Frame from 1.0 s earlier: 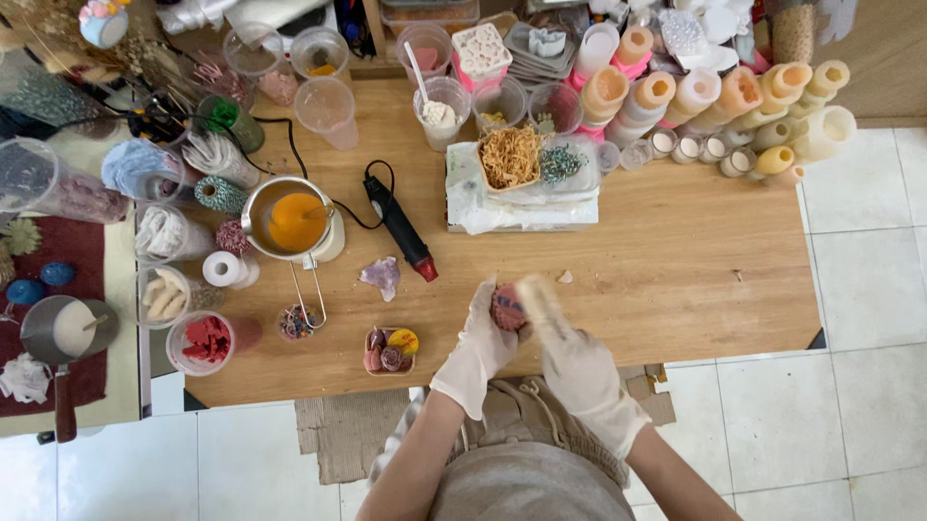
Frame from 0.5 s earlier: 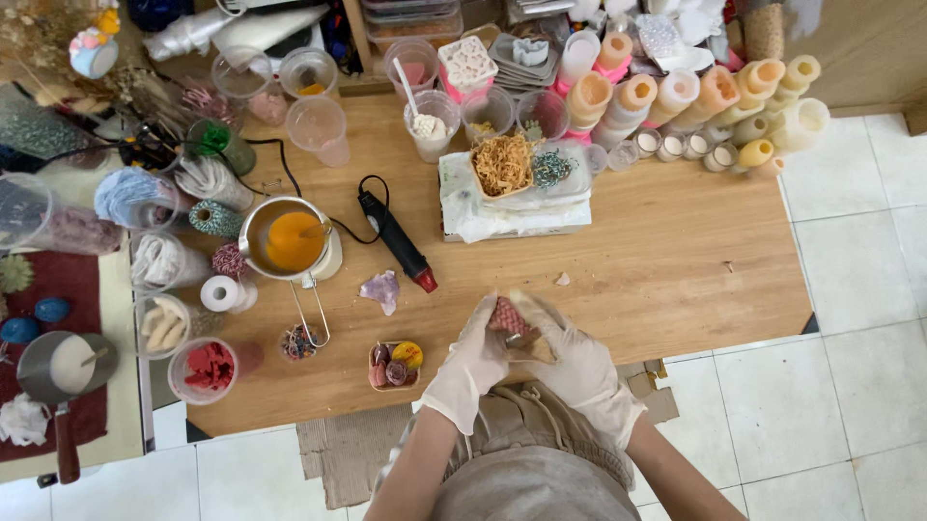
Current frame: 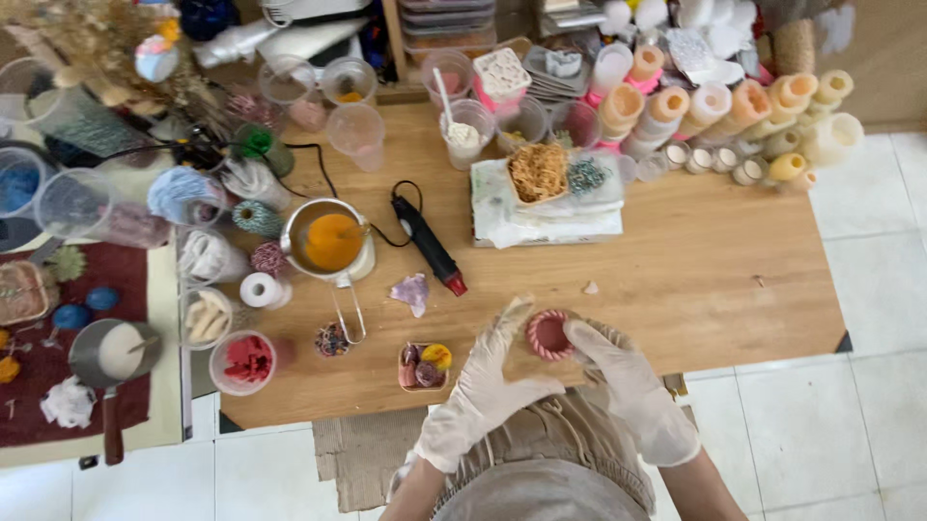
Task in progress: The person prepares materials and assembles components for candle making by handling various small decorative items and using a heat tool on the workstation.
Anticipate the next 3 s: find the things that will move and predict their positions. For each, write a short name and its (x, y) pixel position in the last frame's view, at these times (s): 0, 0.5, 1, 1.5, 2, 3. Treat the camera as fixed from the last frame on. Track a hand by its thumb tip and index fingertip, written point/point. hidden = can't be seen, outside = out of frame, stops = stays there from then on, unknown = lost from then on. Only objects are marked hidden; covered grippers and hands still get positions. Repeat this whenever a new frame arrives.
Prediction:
pink ribbed cup-shaped candle: (549, 334) (286, 398) (33, 261) (81, 259) stops
small basket of colorful wax decorations: (424, 366) (424, 366) (424, 366) (424, 366) (413, 364) (554, 360)
left hand: (553, 382)/(526, 305) (304, 421)/(241, 386) (54, 271)/outside (53, 261)/(2, 256) (376, 371)/(371, 354) (535, 350)/(524, 331)
right hand: (577, 329)/(566, 328) (424, 364)/(413, 339) (459, 360)/(454, 342) (499, 386)/(502, 369) (426, 372)/(435, 353) (586, 350)/(577, 333)

